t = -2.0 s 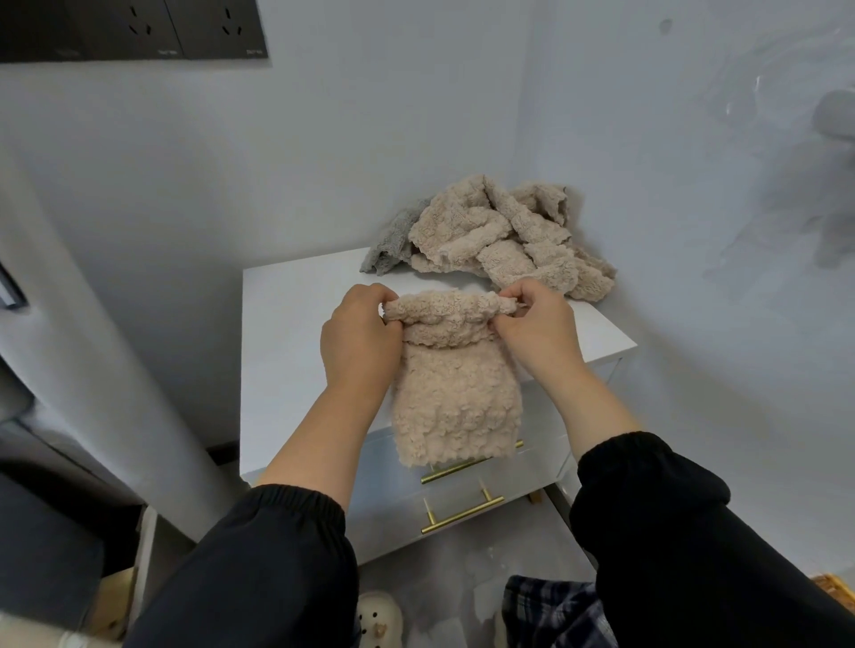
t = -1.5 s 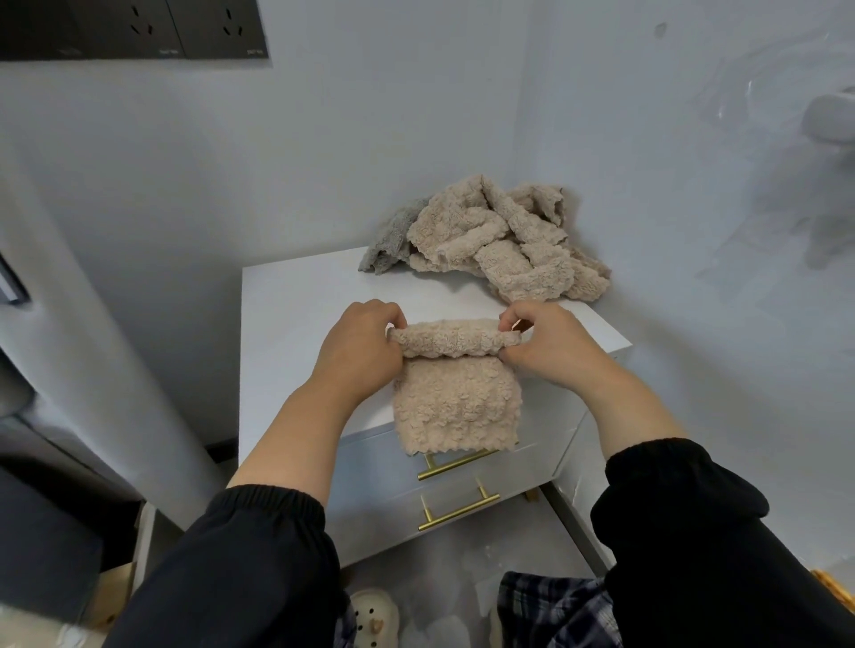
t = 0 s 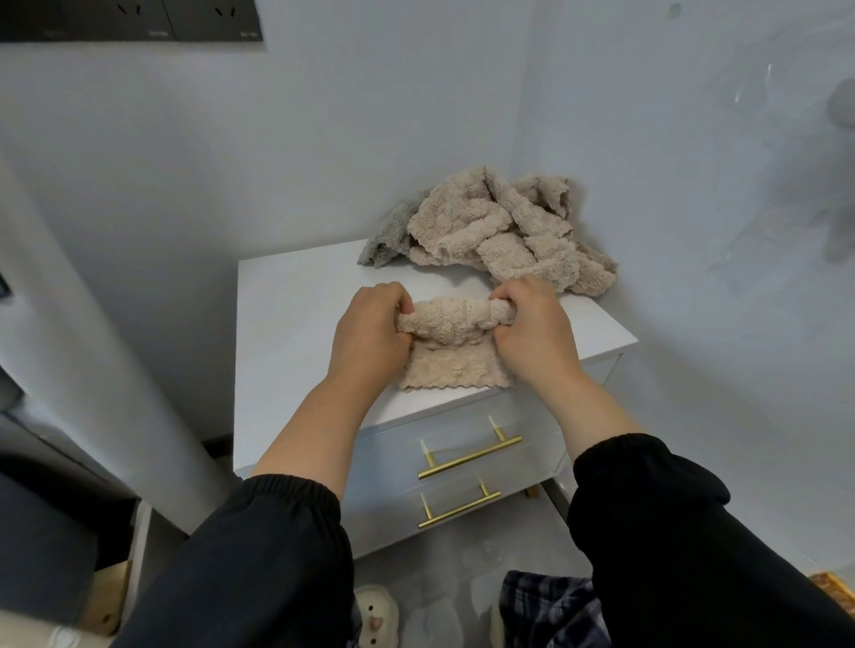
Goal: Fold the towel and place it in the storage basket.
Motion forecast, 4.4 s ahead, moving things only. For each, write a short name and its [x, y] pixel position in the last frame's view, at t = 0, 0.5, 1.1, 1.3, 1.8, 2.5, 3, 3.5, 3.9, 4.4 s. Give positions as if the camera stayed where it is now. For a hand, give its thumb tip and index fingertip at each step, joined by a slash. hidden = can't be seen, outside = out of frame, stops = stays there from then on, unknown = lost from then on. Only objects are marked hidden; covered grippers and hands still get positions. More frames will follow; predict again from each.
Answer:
beige textured towel: [454, 341] [464, 356] [474, 348] [498, 343] [819, 446] outside outside outside outside outside
left hand: [391, 336]/[409, 314] [430, 336]/[417, 361] [451, 364]/[441, 324] [479, 357]/[462, 329] [799, 482]/[777, 423] outside outside outside/[778, 621] outside/[749, 580] outside/[755, 587]
right hand: [504, 326]/[491, 301] [485, 336]/[499, 350] [484, 347]/[500, 321] [508, 337]/[521, 317] outside outside outside outside outside outside

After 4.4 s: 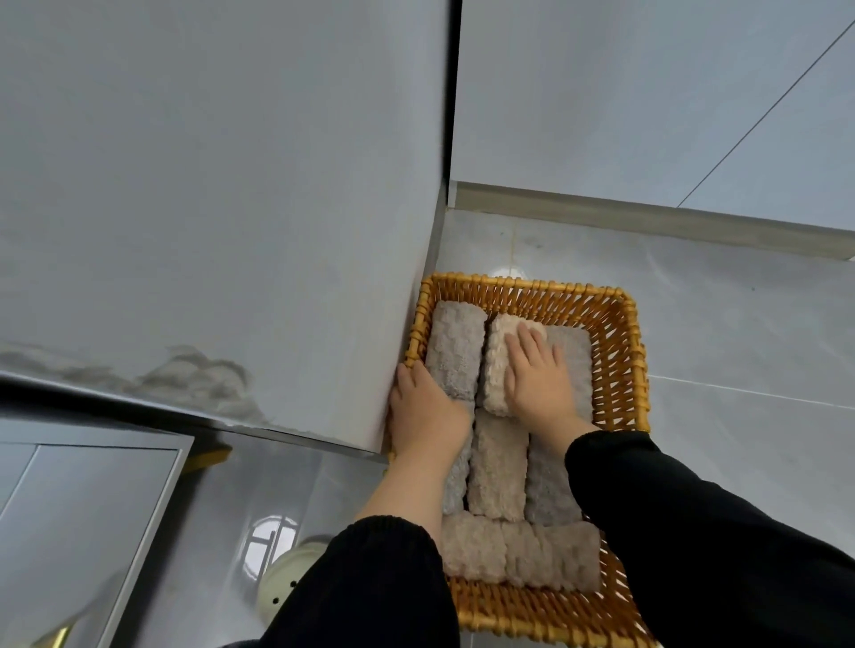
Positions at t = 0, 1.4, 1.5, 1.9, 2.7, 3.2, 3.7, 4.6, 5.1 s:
beige textured towel: [508, 361] [514, 378] [514, 378] [514, 378] hidden hidden hidden hidden hidden
left hand: [454, 394]/[413, 355] [526, 419]/[506, 332] [525, 434]/[469, 293] unknown
right hand: [509, 364]/[512, 331] [578, 328]/[584, 255] [618, 314]/[619, 208] unknown

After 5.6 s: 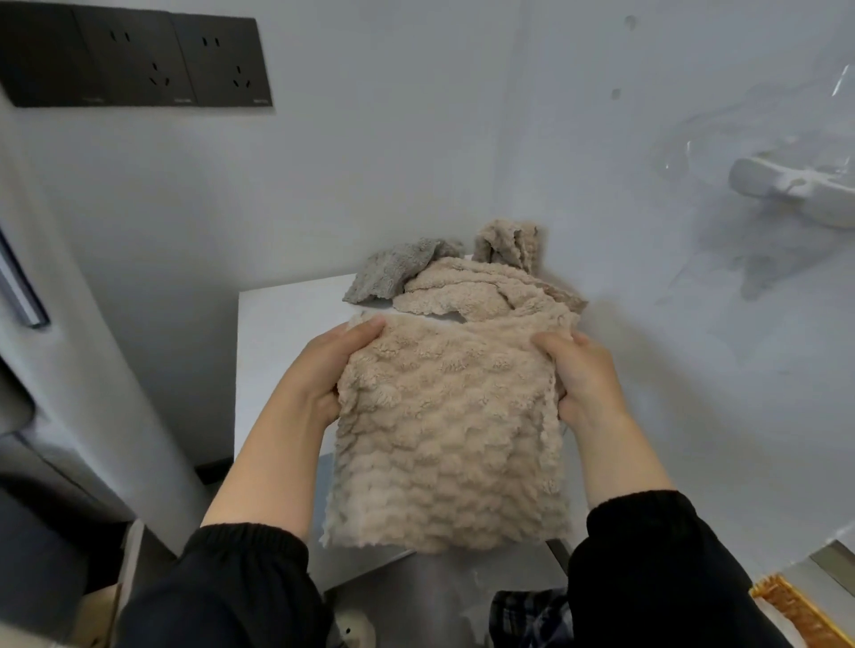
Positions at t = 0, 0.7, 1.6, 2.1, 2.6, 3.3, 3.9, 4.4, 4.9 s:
beige textured towel: [450, 430] [426, 416] [405, 411] [406, 345] [403, 383] [409, 387] [496, 409] [444, 425] [452, 427]
left hand: [387, 322]/[396, 326] [337, 317]/[342, 328] [320, 335]/[335, 338] [295, 285]/[308, 282] [292, 352]/[300, 355] [425, 407]/[423, 369] [469, 395]/[460, 352] [450, 349]/[446, 330] [452, 372]/[447, 352]
right hand: [528, 341]/[529, 335] [511, 362]/[518, 331] [512, 348]/[515, 356] [502, 295]/[497, 292] [515, 397]/[513, 386] [496, 398]/[505, 406] [497, 383]/[499, 354] [507, 366]/[519, 359] [515, 370]/[533, 362]

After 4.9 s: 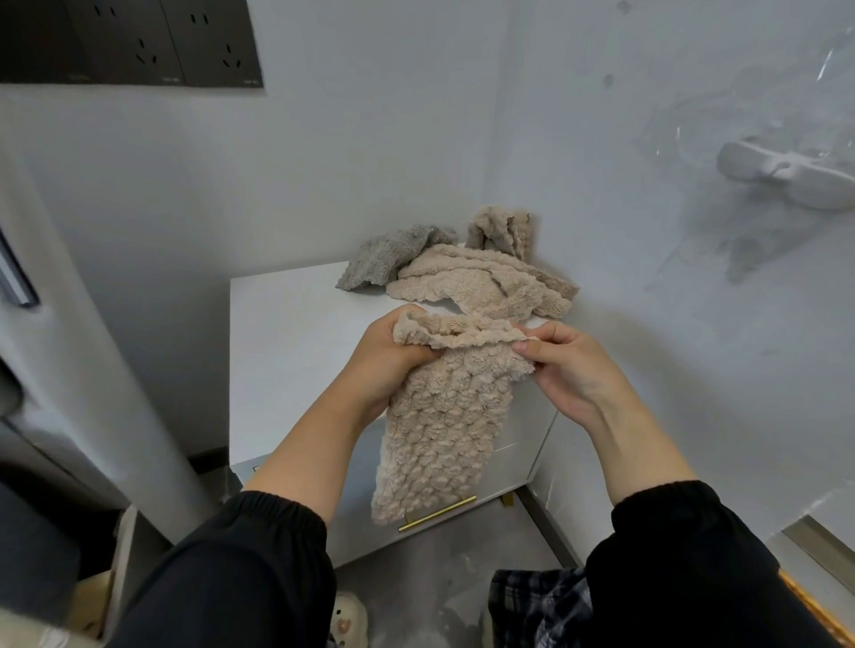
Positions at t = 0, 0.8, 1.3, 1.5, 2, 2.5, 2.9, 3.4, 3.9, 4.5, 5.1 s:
beige textured towel: [448, 408] [458, 399] [436, 398] [428, 394] [418, 398] [419, 405] [419, 406] [424, 370] [425, 378] [425, 374] [424, 352]
left hand: [446, 354]/[442, 334] [432, 308]/[429, 308] [387, 337]/[385, 349] [372, 316]/[384, 324] [368, 333]/[375, 328] [387, 353]/[371, 353] [379, 361]/[378, 353] [370, 329]/[381, 316] [387, 340]/[381, 351] [392, 348]/[387, 309] [387, 341]/[391, 339]
right hand: [509, 352]/[527, 343] [496, 337]/[493, 335] [478, 330]/[497, 352] [471, 311]/[466, 315] [455, 332]/[451, 324] [447, 356]/[456, 328] [454, 363]/[453, 340] [469, 329]/[457, 315] [448, 338]/[463, 356] [453, 356]/[450, 314] [446, 364]/[450, 333]

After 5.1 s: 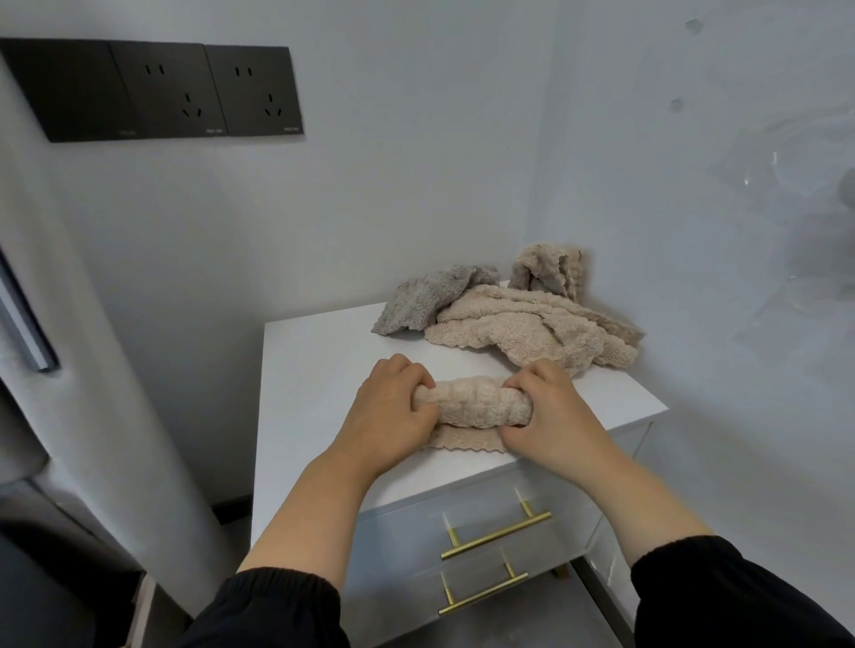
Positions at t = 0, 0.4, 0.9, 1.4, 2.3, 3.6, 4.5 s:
beige textured towel: [470, 410] [475, 422] [486, 413] [602, 422] outside outside outside
left hand: [429, 398]/[433, 394] [450, 413]/[439, 384] [469, 411]/[440, 407] [587, 401]/[557, 394] outside outside outside
right hand: [495, 423]/[498, 387] [492, 418]/[503, 391] [508, 387]/[514, 373] [655, 371]/[633, 403] outside outside outside

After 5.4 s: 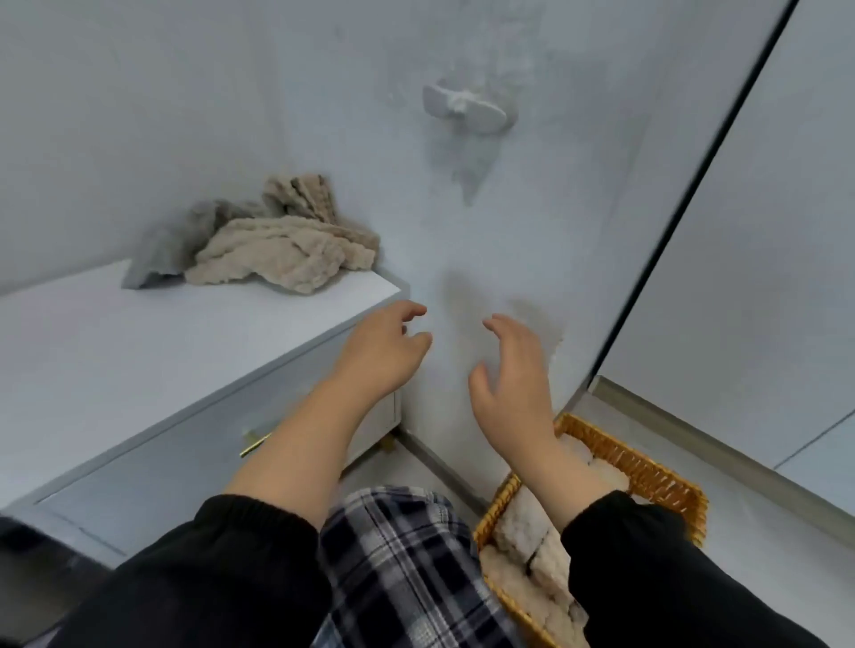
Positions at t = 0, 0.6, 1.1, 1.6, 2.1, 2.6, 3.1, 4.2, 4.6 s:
beige textured towel: [281, 251] [281, 251] [297, 255] [296, 281] [305, 344] [301, 347] [288, 354] [321, 384] [316, 371]
left hand: [426, 326]/[427, 299] [226, 324]/[206, 291] [243, 341]/[214, 311] [235, 274]/[215, 245] [193, 300]/[192, 283] [282, 300]/[276, 273] [222, 285]/[263, 294] [181, 295]/[200, 295] [155, 307]/[141, 341]
right hand: [481, 359]/[485, 323] [297, 301]/[315, 263] [308, 264]/[307, 253] [263, 214]/[256, 220] [292, 273]/[294, 256] [303, 264]/[322, 262] [267, 295]/[266, 264] [335, 295]/[328, 290] [376, 282]/[364, 287]

